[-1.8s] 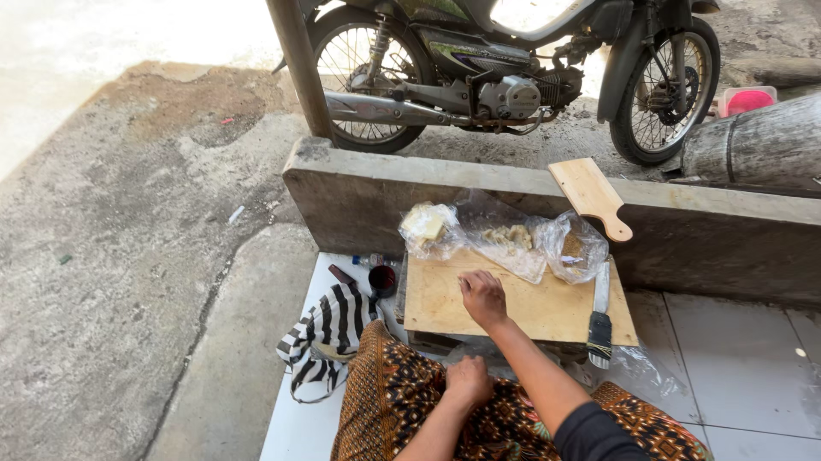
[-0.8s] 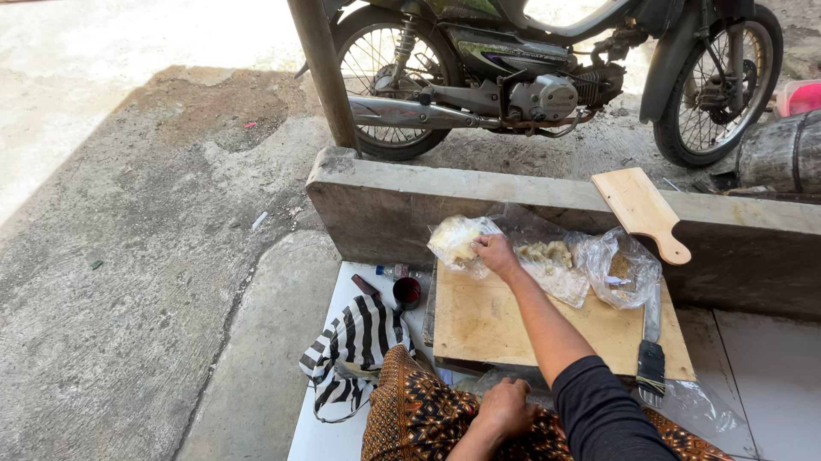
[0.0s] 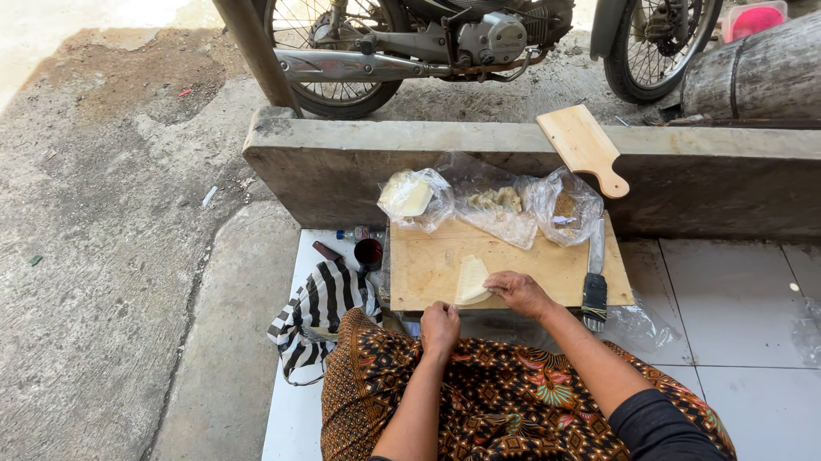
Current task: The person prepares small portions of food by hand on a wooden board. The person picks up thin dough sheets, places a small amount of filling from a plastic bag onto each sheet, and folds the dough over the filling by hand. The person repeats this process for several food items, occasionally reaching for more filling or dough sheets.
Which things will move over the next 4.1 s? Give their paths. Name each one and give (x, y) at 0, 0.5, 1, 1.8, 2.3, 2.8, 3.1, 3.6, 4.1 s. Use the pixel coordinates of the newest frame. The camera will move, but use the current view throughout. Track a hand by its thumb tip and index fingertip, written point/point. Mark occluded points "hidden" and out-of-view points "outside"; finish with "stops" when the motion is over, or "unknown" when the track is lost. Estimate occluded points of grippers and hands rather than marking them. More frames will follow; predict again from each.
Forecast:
thin triangular dough sheet: (473, 280) (498, 286) (502, 284) (500, 282) (495, 286) (492, 281) (496, 280) (506, 279) (506, 279)
thin triangular dough sheet: hidden (468, 283) (450, 278) (450, 278) (450, 278) (450, 278) (450, 278) (447, 269) (447, 270)
left hand: (455, 305)/(450, 312) (461, 303)/(447, 296) (439, 287)/(435, 272) (495, 321)/(494, 296) (491, 321)/(489, 295) (488, 323)/(490, 297) (483, 321)/(488, 295) (463, 310)/(449, 282) (464, 314)/(448, 278)
right hand: (491, 292)/(487, 285) (518, 298)/(511, 294) (500, 223)/(490, 205) (517, 267)/(498, 258) (512, 290)/(494, 266) (500, 298)/(492, 265) (515, 275)/(505, 259) (456, 279)/(454, 255) (453, 276)/(451, 254)

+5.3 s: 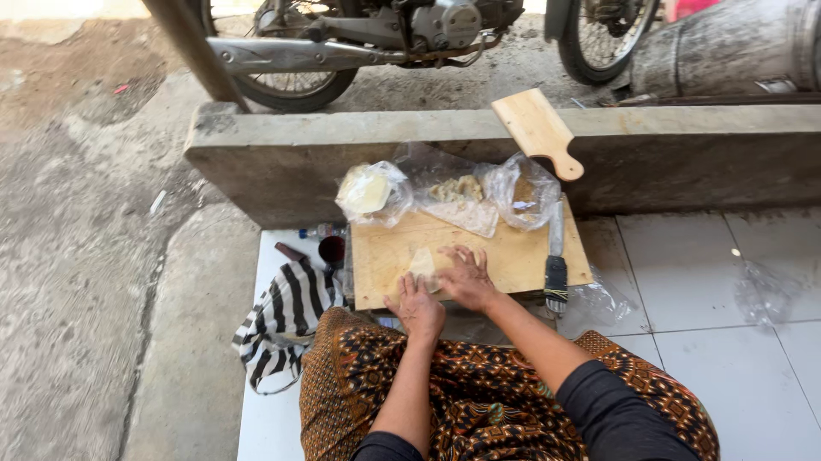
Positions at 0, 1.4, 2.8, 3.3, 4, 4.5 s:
small pale purple spoon: (522, 205) hidden (481, 263) (470, 277) (417, 279) (450, 240)
left hand: (429, 303)/(418, 277) (452, 285)/(435, 270) (451, 290)/(445, 287) (449, 294)/(444, 293) (385, 290)/(384, 288) (412, 286)/(411, 287)
right hand: (443, 287)/(442, 279) (520, 202)/(521, 199) (482, 265)/(483, 261) (477, 275)/(475, 273) (427, 281)/(423, 272) (468, 240)/(467, 238)

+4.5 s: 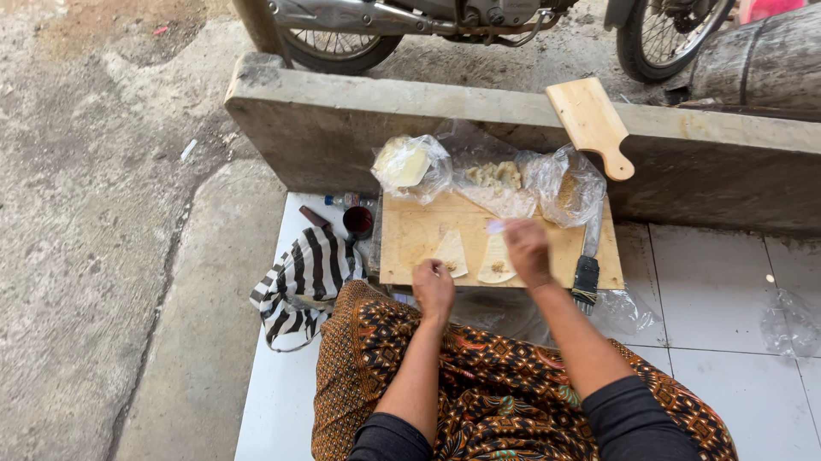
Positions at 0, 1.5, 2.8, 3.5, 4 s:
left hand: (442, 267)/(440, 268) (488, 269)/(481, 266) (494, 268)/(492, 264) (490, 268)/(488, 263) (486, 256)/(487, 256)
right hand: (509, 229)/(508, 227) (506, 275)/(505, 265) (505, 263)/(507, 263) (504, 268)/(505, 259) (500, 261)/(505, 258)

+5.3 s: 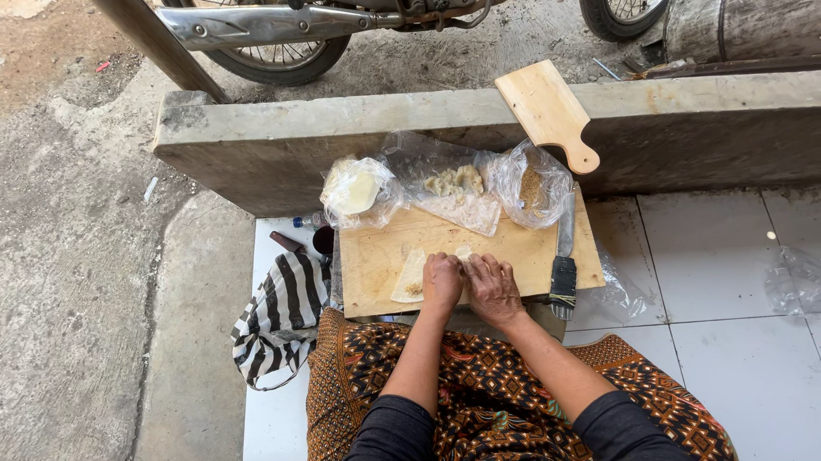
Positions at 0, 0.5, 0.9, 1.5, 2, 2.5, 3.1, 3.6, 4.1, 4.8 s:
left hand: (455, 269)/(457, 267) (453, 270)/(452, 248) (397, 284)/(395, 274) (457, 345)/(460, 339) (441, 351)/(439, 310) (402, 291)/(396, 293) (415, 285)/(410, 282) (418, 288)/(411, 275) (420, 289)/(424, 284) (420, 282)/(419, 280)
right hand: (471, 279)/(468, 262) (463, 269)/(459, 245) (470, 258)/(473, 247) (487, 366)/(487, 359) (496, 336)/(477, 321) (438, 284)/(451, 285) (439, 286)/(445, 281) (436, 300)/(429, 284) (436, 298)/(429, 291) (435, 288)/(429, 281)

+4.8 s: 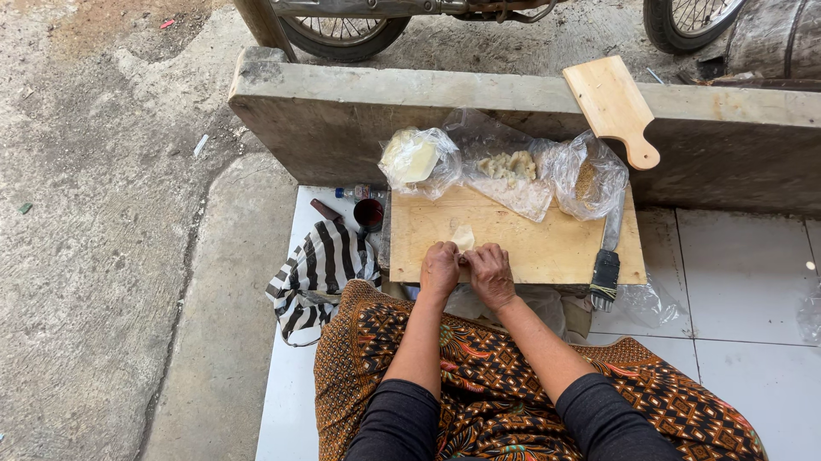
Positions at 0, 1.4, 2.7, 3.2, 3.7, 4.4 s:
thin triangular dough sheet: (463, 242) (468, 245) (463, 236) (463, 229) (511, 299) hidden
left hand: (457, 254)/(455, 253) (459, 257)/(458, 255) (465, 264)/(460, 238) (461, 245)/(453, 223) (484, 389)/(485, 386) (476, 335)/(469, 319)
right hand: (471, 261)/(467, 253) (468, 260)/(476, 256) (469, 266)/(471, 238) (471, 248)/(475, 226) (515, 305)/(519, 297) (470, 215)/(463, 205)

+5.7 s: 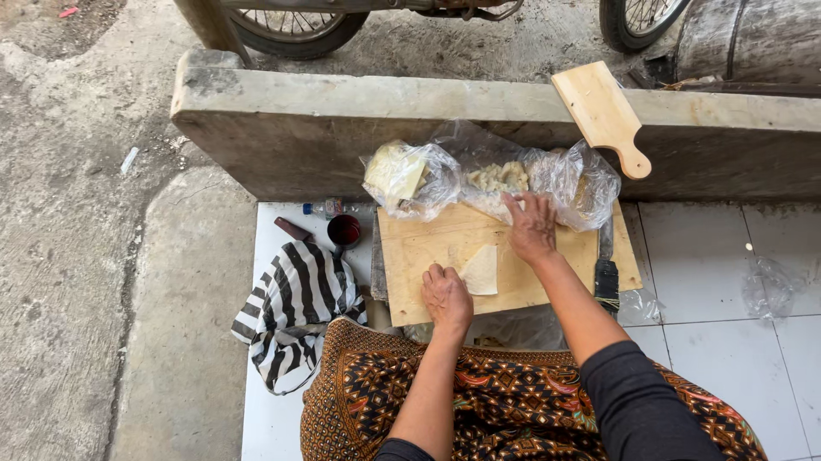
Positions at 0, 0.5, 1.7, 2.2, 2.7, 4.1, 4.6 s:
right hand: (523, 224)/(507, 195) (504, 206)/(492, 196) (491, 275)/(471, 249) (497, 271)/(479, 254) (515, 294)/(502, 301) (562, 196)/(567, 185) (566, 194)/(560, 192)

